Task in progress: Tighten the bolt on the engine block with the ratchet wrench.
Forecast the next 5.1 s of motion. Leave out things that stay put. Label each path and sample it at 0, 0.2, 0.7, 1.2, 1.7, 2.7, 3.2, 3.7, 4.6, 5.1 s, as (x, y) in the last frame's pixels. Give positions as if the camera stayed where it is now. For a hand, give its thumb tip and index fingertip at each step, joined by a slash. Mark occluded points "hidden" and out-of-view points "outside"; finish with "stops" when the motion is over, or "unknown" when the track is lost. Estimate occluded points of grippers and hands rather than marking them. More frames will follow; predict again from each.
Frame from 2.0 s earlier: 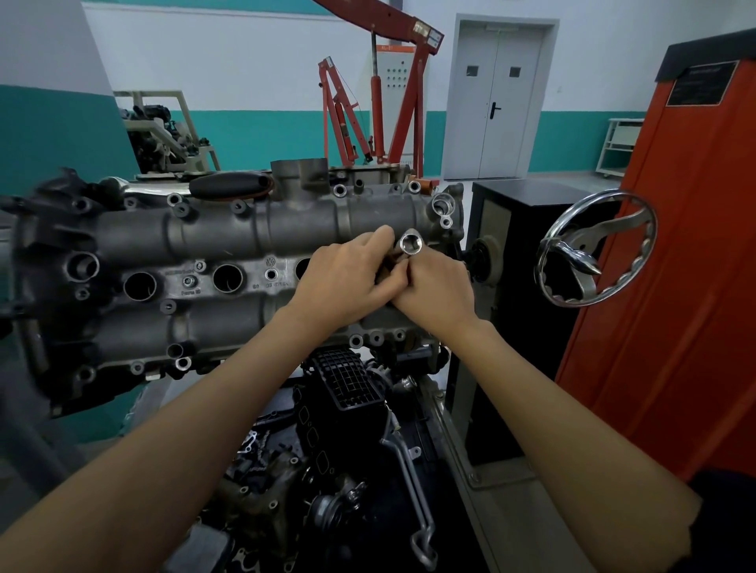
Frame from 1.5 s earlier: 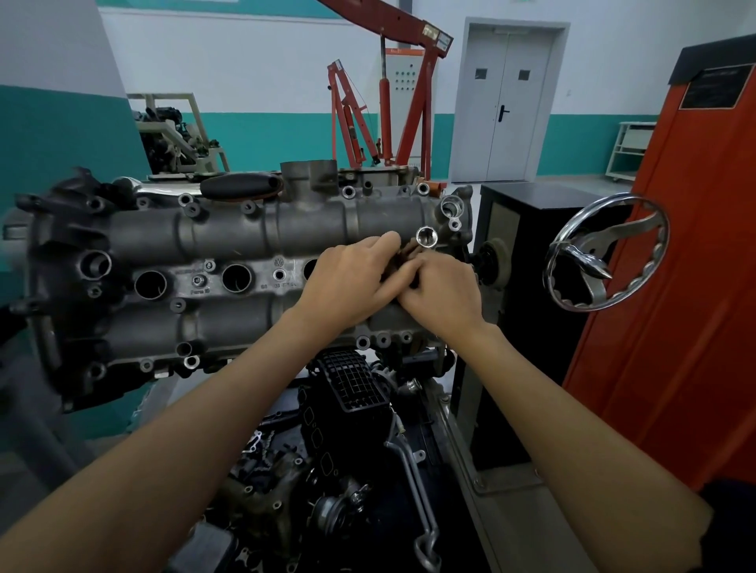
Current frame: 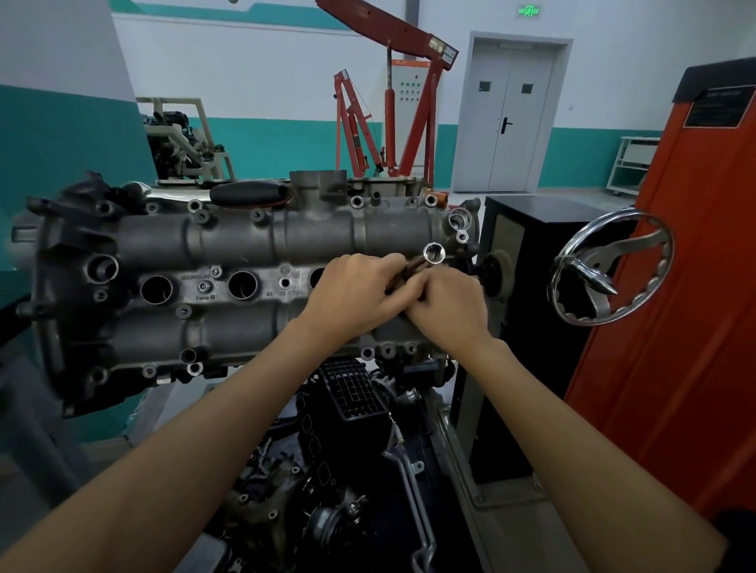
left hand: (425, 269)/(388, 287) (425, 270)/(391, 276) (419, 267)/(391, 278) (421, 270)/(391, 272) (425, 269)/(390, 275) (421, 270)/(389, 269) (428, 268)/(391, 277) (419, 265)/(391, 274) (426, 268)/(388, 285) (419, 264)/(390, 273)

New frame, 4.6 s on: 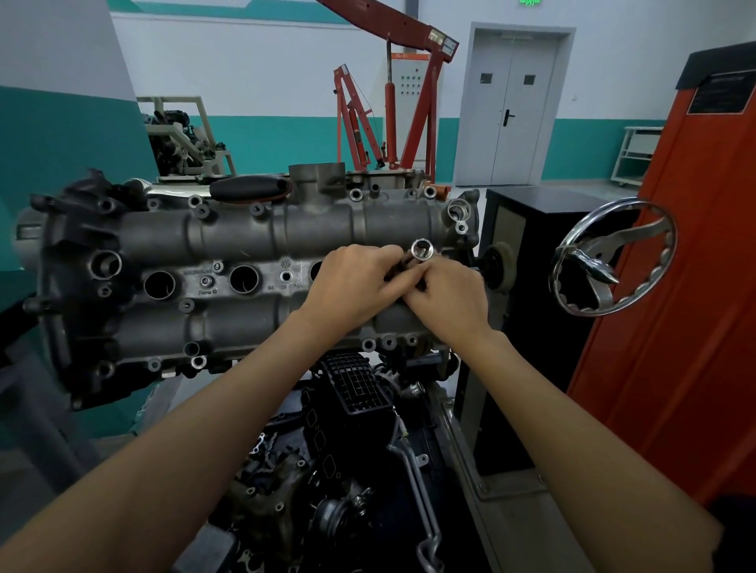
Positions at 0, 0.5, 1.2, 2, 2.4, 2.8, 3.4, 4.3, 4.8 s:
left hand: (426, 259)/(389, 277) (419, 255)/(390, 265) (418, 256)/(391, 264) (424, 258)/(387, 274) (419, 258)/(395, 258) (427, 261)/(391, 269) (428, 260)/(387, 274) (423, 262)/(398, 258) (422, 259)/(390, 265)
right hand: (397, 270)/(405, 287) (393, 272)/(411, 281) (396, 273)/(410, 277) (394, 272)/(407, 283) (400, 272)/(414, 268) (397, 271)/(410, 288) (398, 271)/(408, 280) stops

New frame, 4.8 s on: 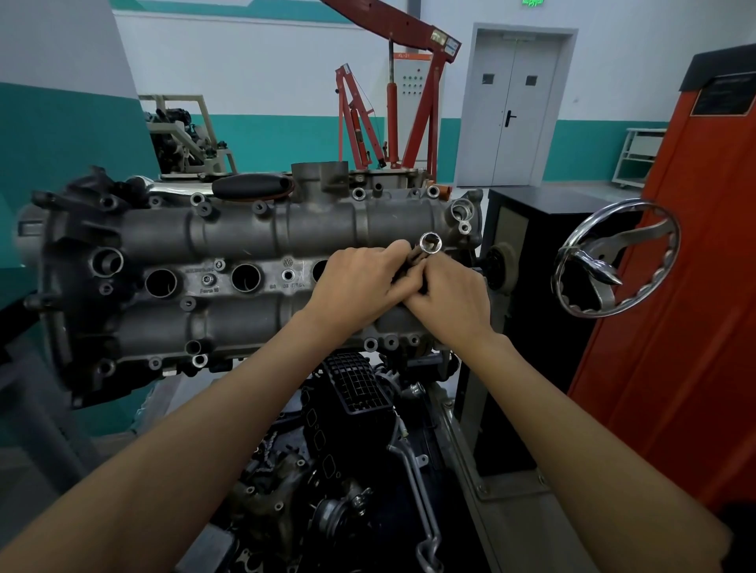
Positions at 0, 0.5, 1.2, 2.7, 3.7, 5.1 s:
left hand: (426, 259)/(393, 265) (429, 260)/(385, 282) (427, 258)/(386, 279) (423, 260)/(398, 258) (423, 264)/(394, 265) (420, 260)/(397, 254)

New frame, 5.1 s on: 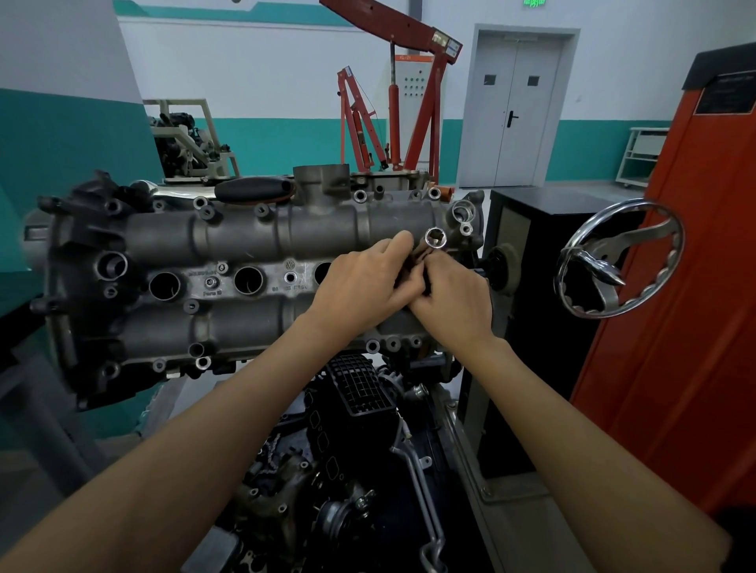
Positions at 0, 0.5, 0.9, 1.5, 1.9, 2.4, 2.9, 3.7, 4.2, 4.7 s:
left hand: (421, 261)/(398, 256) (427, 264)/(391, 281) (430, 264)/(399, 262) (421, 260)/(393, 269) (424, 262)/(392, 277) (427, 260)/(401, 262) (426, 264)/(393, 275) (432, 261)/(389, 279) (427, 261)/(399, 265) (429, 260)/(394, 270)

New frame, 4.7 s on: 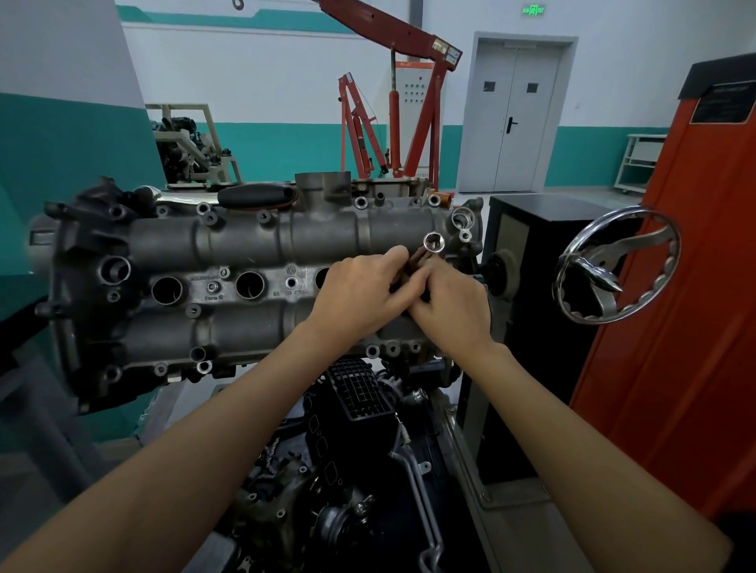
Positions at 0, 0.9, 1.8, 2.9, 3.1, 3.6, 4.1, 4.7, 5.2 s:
left hand: (429, 266)/(394, 276) (433, 269)/(396, 278) (426, 267)/(387, 290) (428, 270)/(394, 280) (422, 272)/(400, 265) (421, 267)/(390, 280) (427, 268)/(394, 277) (421, 263)/(391, 278) (427, 268)/(401, 266)
right hand: (403, 276)/(412, 279) (402, 279)/(409, 294) (401, 277)/(411, 283) (403, 281)/(416, 296) (407, 283)/(414, 287) (405, 282)/(412, 280) (407, 281)/(417, 285) (399, 279)/(414, 277) (403, 280)/(409, 281)

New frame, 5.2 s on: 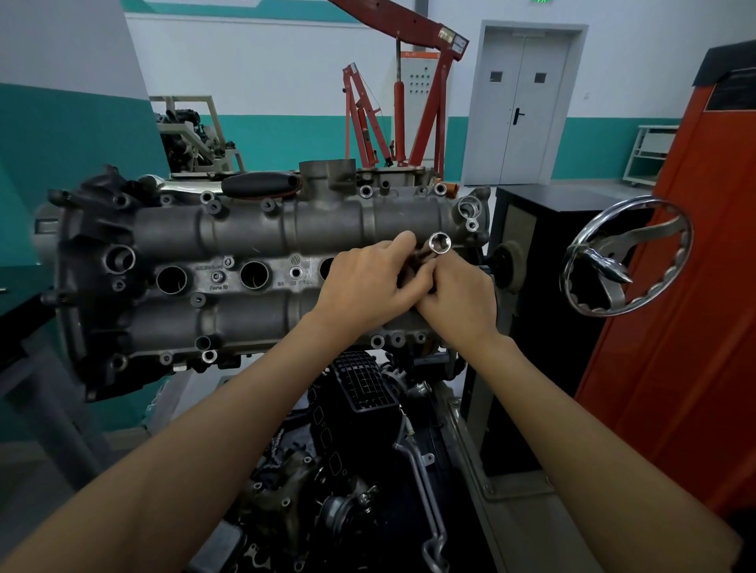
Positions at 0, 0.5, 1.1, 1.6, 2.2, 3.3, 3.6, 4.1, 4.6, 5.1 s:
left hand: (433, 258)/(406, 256) (424, 256)/(398, 263) (427, 255)/(389, 284) (428, 260)/(407, 250) (428, 255)/(393, 274) (426, 255)/(395, 268) (425, 254)/(392, 272) (434, 259)/(396, 271) (425, 256)/(396, 273) (432, 261)/(401, 258)
right hand: (408, 270)/(414, 272) (409, 270)/(423, 270) (405, 269)/(419, 275) (410, 273)/(422, 272) (405, 269)/(418, 266) (404, 271)/(413, 281) (408, 268)/(420, 288) (407, 270)/(424, 289) (405, 272)/(415, 279) (408, 271)/(426, 289)

